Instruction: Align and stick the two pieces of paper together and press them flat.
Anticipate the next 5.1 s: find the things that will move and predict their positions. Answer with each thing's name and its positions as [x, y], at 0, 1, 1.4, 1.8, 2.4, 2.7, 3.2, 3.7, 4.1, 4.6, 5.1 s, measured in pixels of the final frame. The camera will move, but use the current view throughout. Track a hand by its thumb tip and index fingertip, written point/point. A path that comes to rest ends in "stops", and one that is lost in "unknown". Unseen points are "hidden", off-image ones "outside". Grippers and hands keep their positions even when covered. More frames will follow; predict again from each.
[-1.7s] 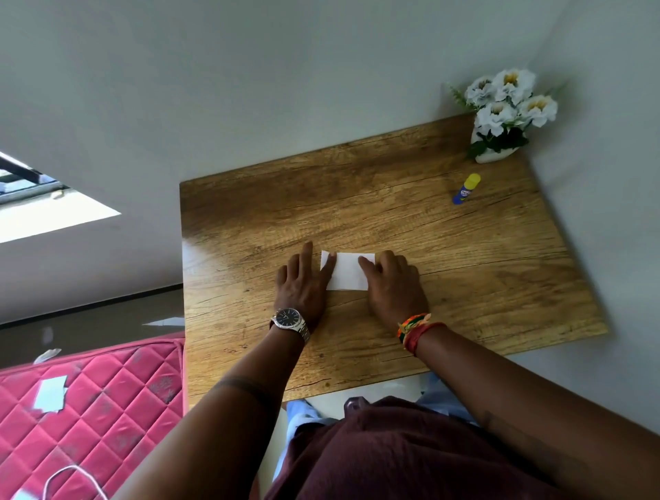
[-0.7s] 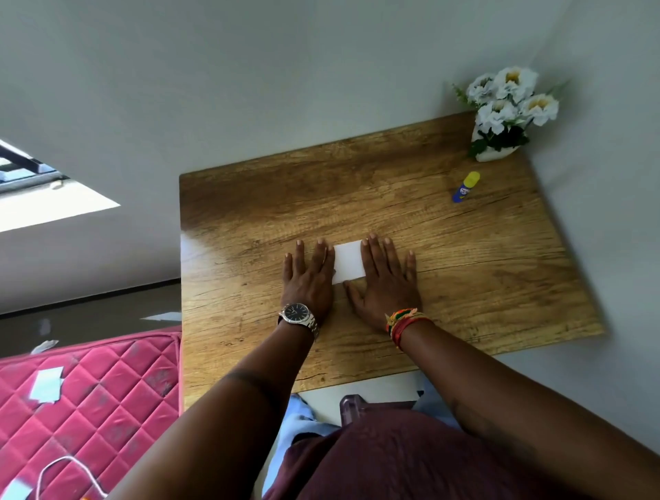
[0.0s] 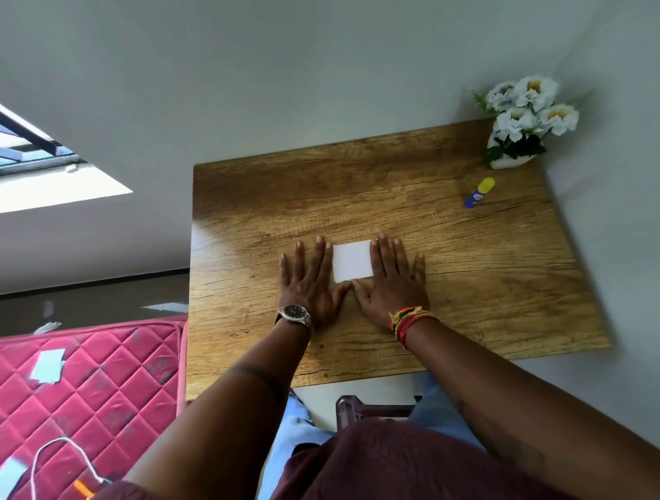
left hand: [346, 279]/[325, 244] [350, 299]/[343, 260] [351, 297]/[342, 260] [350, 299]/[342, 259] [363, 297]/[358, 260] [345, 297]/[333, 258] [342, 280]/[325, 247] [349, 281]/[339, 251] [356, 283]/[342, 252] [368, 300]/[335, 258] [369, 305]/[338, 266]
right hand: [355, 282]/[378, 241] [361, 294]/[378, 251] [361, 292]/[385, 248] [359, 284]/[369, 240] [368, 293]/[370, 255] [367, 295]/[369, 254] [367, 294]/[370, 254] [379, 278]/[366, 245] [387, 276]/[378, 264] [385, 287]/[373, 264] [387, 287]/[374, 266]

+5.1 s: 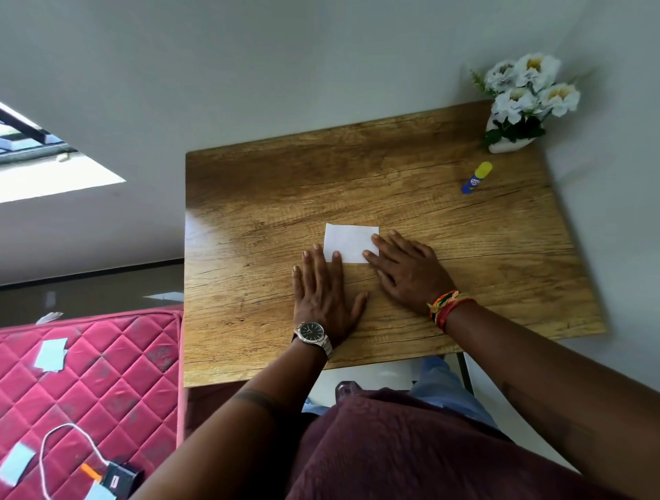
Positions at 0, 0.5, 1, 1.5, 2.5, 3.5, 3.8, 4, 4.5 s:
left hand: [364, 293]/[333, 254] [357, 283]/[317, 248] [345, 246]/[319, 219] [336, 243]/[345, 230] [343, 261]/[345, 231] [341, 253]/[344, 227] [341, 252]/[341, 223] [340, 252]/[330, 221] [342, 248]/[331, 231]
right hand: [383, 275]/[370, 254] [376, 268]/[367, 245] [371, 265]/[369, 243] [372, 217]/[375, 224] [350, 272]/[350, 233] [371, 270]/[391, 225] [359, 270]/[361, 226] [361, 266]/[368, 220] [384, 240]/[391, 222]

